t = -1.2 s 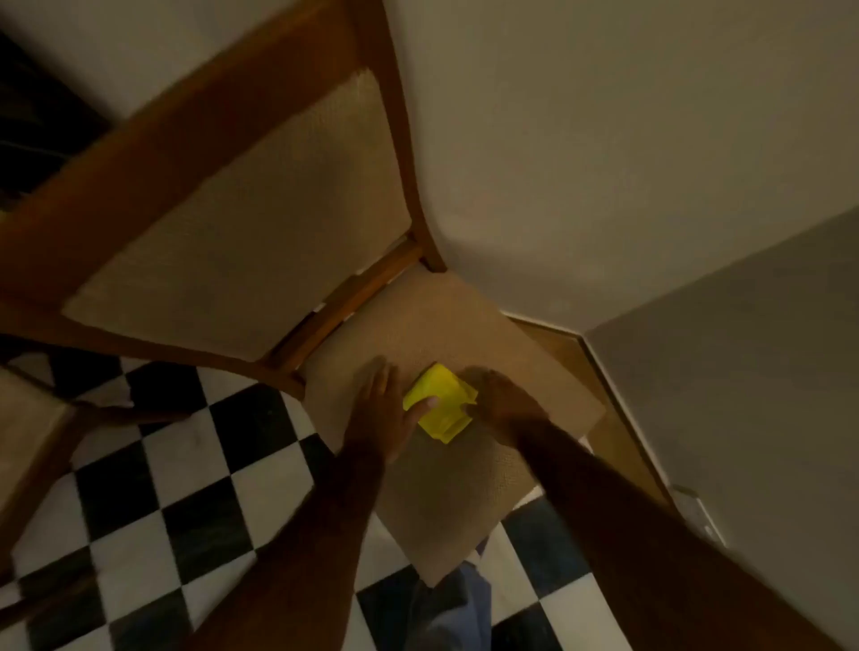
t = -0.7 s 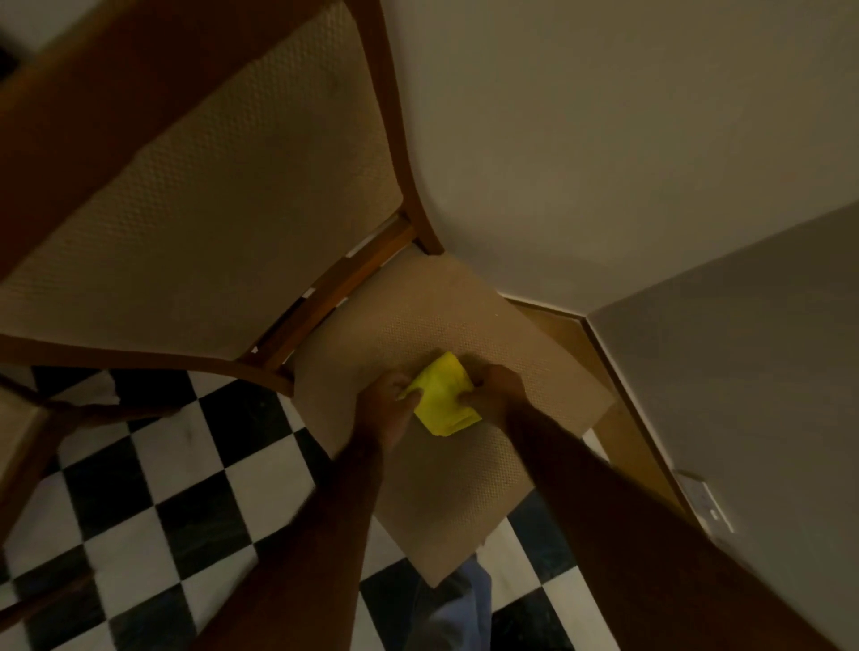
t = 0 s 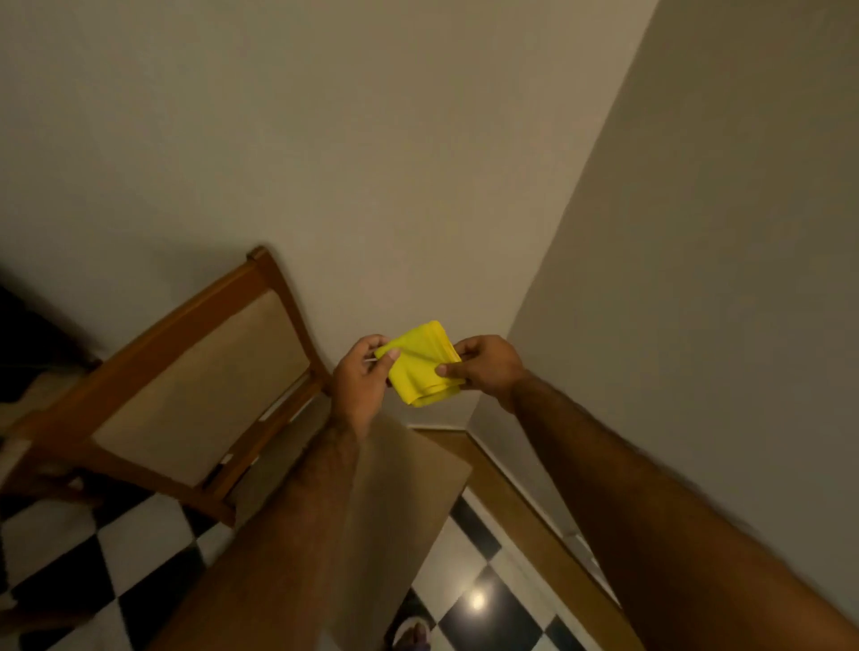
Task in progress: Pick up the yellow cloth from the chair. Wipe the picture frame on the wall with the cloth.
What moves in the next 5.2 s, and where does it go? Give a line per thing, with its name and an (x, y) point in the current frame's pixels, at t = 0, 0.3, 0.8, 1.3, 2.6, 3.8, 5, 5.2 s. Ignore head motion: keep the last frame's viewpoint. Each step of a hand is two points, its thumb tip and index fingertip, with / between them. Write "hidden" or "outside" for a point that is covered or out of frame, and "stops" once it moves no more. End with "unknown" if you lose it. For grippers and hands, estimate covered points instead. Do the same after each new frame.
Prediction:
folded yellow cloth: (420, 362) (555, 255) hidden hidden hidden hidden hidden hidden
left hand: (394, 355)/(390, 347) (521, 224)/(510, 208) unknown
right hand: (439, 377)/(446, 369) (593, 271)/(597, 258) unknown

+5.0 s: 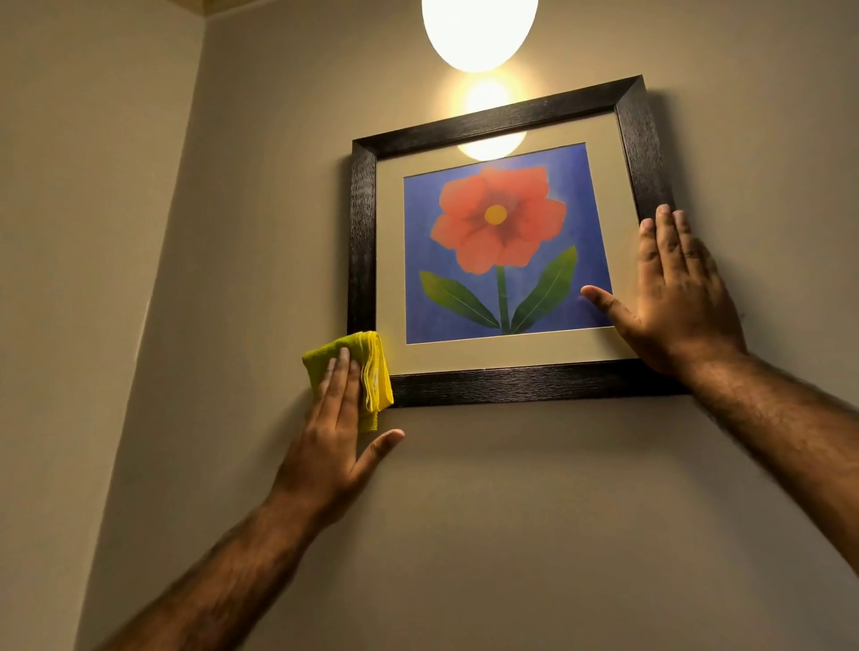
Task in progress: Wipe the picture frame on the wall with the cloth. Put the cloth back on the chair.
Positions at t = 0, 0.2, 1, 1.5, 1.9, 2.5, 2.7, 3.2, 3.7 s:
folded yellow cloth: (350, 375) (352, 335) (356, 305) (357, 308) (352, 309) (298, 359) (233, 420) outside hidden
left hand: (397, 427)/(352, 359) (397, 378)/(353, 318) (394, 333)/(354, 291) (346, 296)/(346, 278) (341, 303)/(325, 295) (270, 355)/(259, 344) (197, 420)/(191, 408) outside unknown
right hand: (592, 286)/(661, 218) (592, 286)/(662, 219) (593, 286)/(661, 219) (593, 285)/(661, 219) (593, 284)/(659, 219) (299, 376)/(350, 315) (241, 431)/(273, 418) outside outside

